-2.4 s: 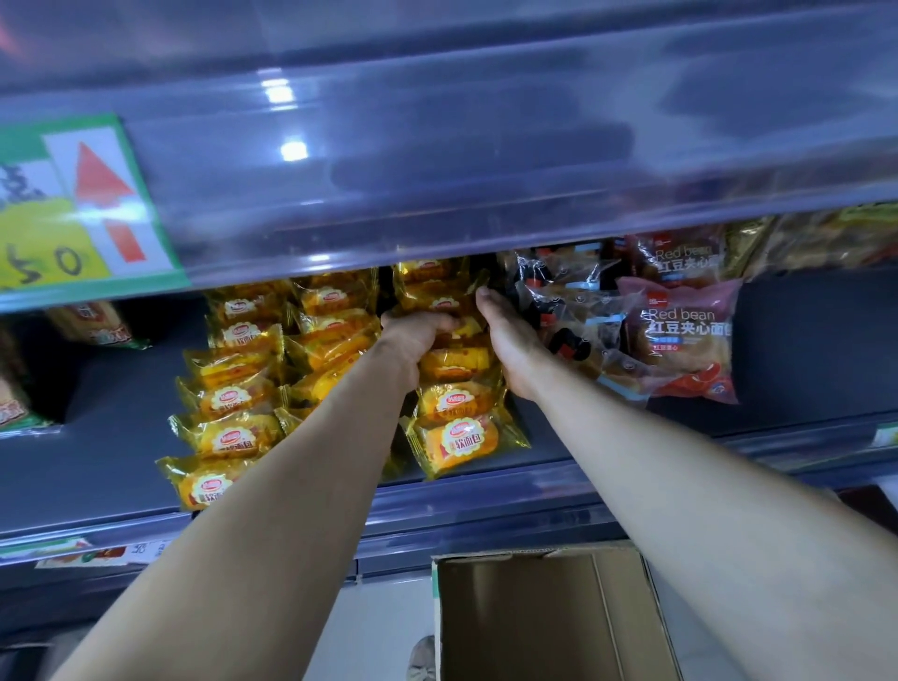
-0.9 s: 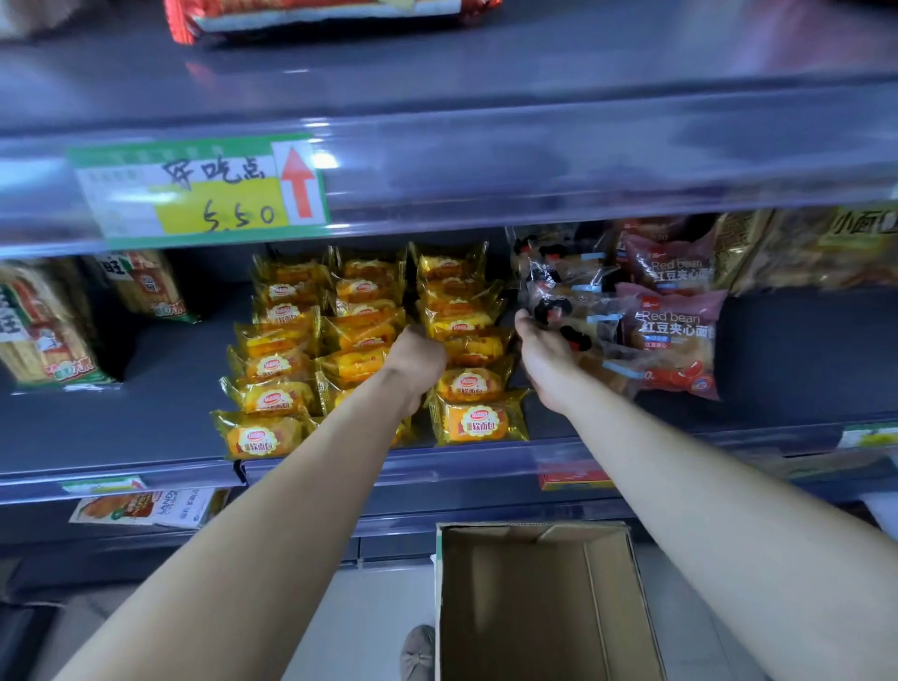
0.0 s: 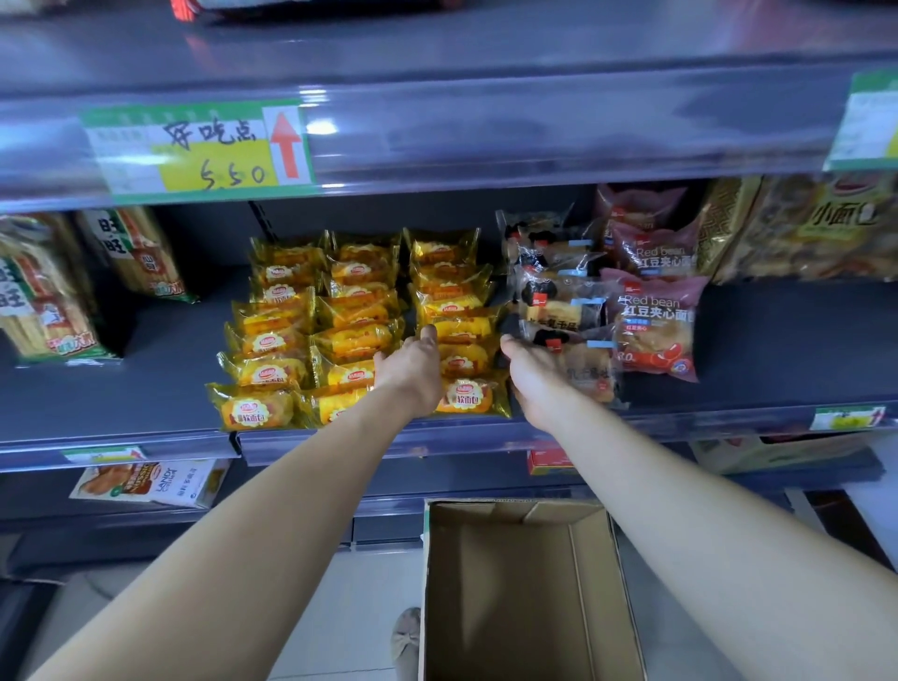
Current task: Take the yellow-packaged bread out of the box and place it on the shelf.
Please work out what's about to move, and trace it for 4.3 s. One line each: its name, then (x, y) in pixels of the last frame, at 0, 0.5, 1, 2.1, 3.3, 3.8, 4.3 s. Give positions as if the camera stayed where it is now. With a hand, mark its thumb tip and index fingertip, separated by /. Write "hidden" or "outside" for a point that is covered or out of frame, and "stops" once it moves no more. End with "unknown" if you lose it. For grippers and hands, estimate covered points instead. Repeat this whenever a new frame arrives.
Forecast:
left hand: (416, 383)/(424, 317) (379, 347)/(374, 305) (344, 418)/(328, 323) (338, 411)/(340, 334) (214, 396)/(189, 356) (345, 372)/(367, 344) (416, 438)/(432, 407)
right hand: (499, 329)/(494, 344) (497, 318)/(497, 319) (390, 305)/(392, 293) (393, 333)/(394, 315) (349, 325)/(330, 319) (477, 306)/(466, 298) (507, 407)/(504, 386)

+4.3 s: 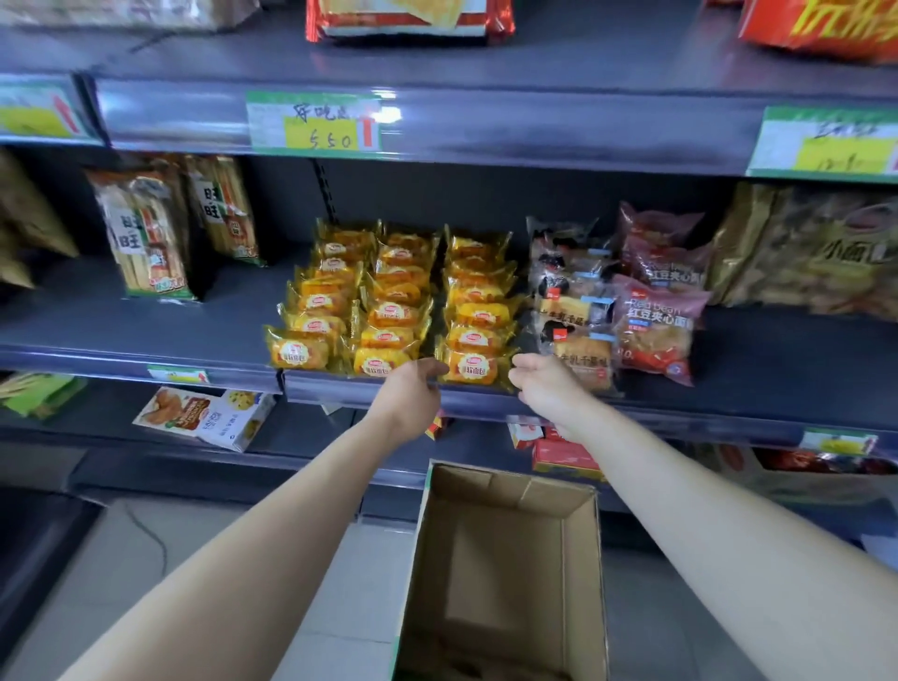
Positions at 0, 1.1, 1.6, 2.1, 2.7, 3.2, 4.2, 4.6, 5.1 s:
clear milk layer bread packet: (582, 357) (582, 357) (582, 357) (582, 357) (582, 357) (580, 351) (587, 328) stops
left hand: (427, 381)/(445, 362) (441, 363)/(443, 305) (437, 362)/(440, 302) (440, 364)/(438, 305) (464, 327)/(463, 283) (564, 364)/(535, 310) (585, 248)/(547, 273) (543, 233)/(565, 259) (523, 231)/(557, 258)
right hand: (507, 370)/(509, 357) (494, 296)/(523, 280) (496, 270)/(507, 257) (497, 269)/(505, 256) (562, 311)/(555, 307) (580, 363)/(591, 348) (628, 258)/(608, 281) (615, 236)/(588, 276) (627, 243)/(594, 267)

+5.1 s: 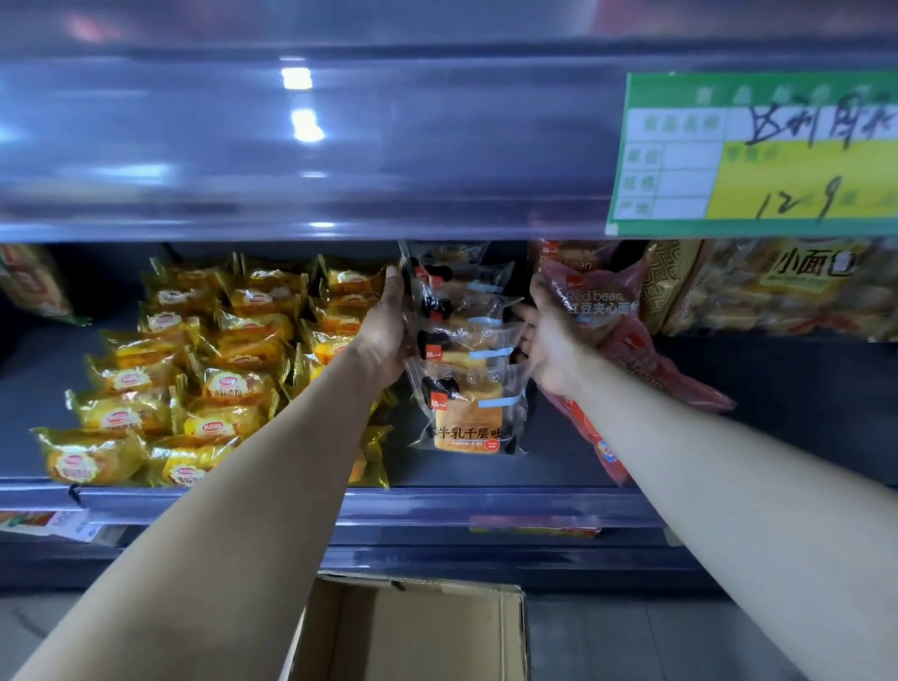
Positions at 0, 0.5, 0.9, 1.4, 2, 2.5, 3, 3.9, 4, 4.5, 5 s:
pink red bean bread packet: (645, 376) (645, 376) (645, 376) (645, 376) (645, 376) (614, 395) (600, 350) (582, 360) (583, 362) (575, 364) (575, 364)
left hand: (391, 268)/(446, 296) (415, 237)/(456, 276) (421, 236)/(462, 268) (429, 278)/(451, 312) (419, 324)/(444, 354) (566, 339)/(569, 320) (634, 393)/(593, 359) (613, 363)/(593, 344) (620, 374)/(589, 351) (796, 388)/(760, 349) outside
right hand: (531, 273)/(500, 301) (517, 273)/(476, 303) (516, 275)/(481, 306) (525, 292)/(499, 320) (507, 335)/(484, 362) (683, 384)/(719, 376) (639, 376)/(647, 329) (645, 307)/(603, 323) (659, 313)/(615, 326) outside outside

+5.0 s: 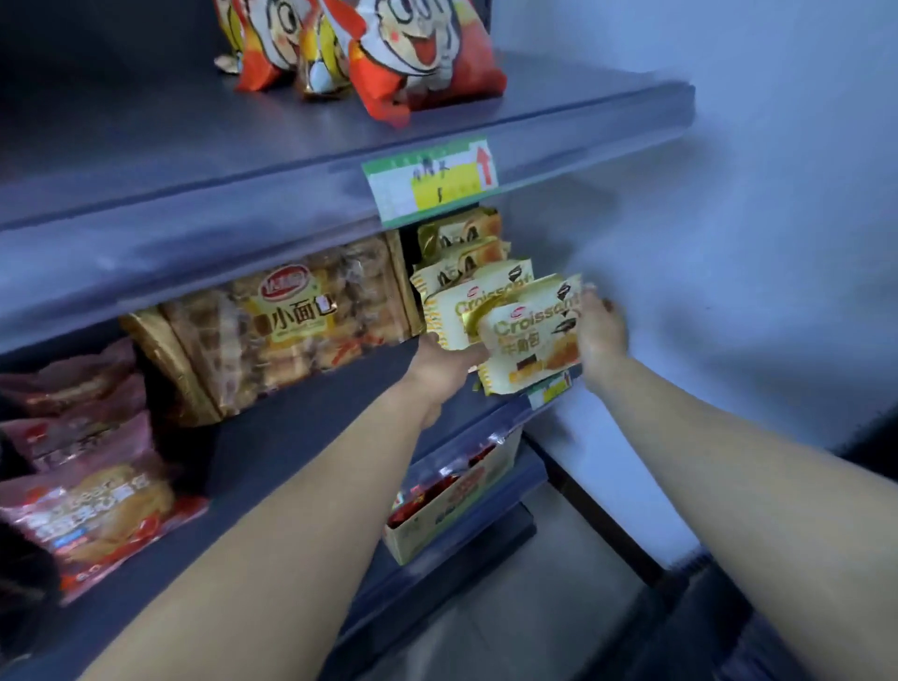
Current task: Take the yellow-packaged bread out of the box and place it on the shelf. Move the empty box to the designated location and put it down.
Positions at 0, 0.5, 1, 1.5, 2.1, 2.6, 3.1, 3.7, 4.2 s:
cream croissant packet: (532, 334) (530, 334) (527, 337) (534, 332) (537, 327) (544, 323) (551, 321) (515, 411) (515, 411)
left hand: (493, 338)/(436, 335) (530, 322)/(452, 314) (467, 265)/(447, 283) (476, 281)/(506, 293) (465, 277)/(472, 288) (492, 301)/(500, 311) (458, 305)/(452, 320) (166, 511)/(189, 491) outside
right hand: (585, 283)/(583, 302) (593, 263)/(556, 297) (574, 281)/(547, 308) (574, 268)/(544, 297) (584, 277)/(558, 302) (597, 292)/(578, 307) (581, 293)/(569, 300) (276, 465)/(292, 433) outside

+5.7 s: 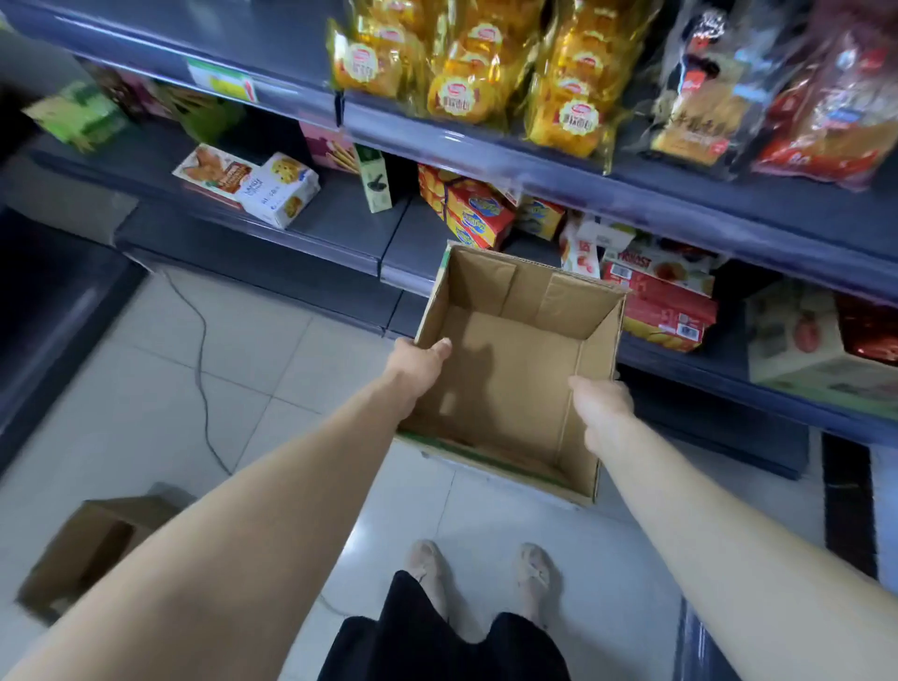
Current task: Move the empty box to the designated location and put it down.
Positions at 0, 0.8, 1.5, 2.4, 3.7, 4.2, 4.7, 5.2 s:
open cardboard box with green stripe: (512, 372) (37, 411) outside outside outside outside hidden hidden
narrow brown cardboard box: (95, 550) (95, 550) (95, 550) (95, 550) (95, 550) (95, 550) (128, 599) (176, 573)
left hand: (445, 336)/(414, 345) outside unknown
right hand: (578, 380)/(601, 384) outside/(41, 331) unknown

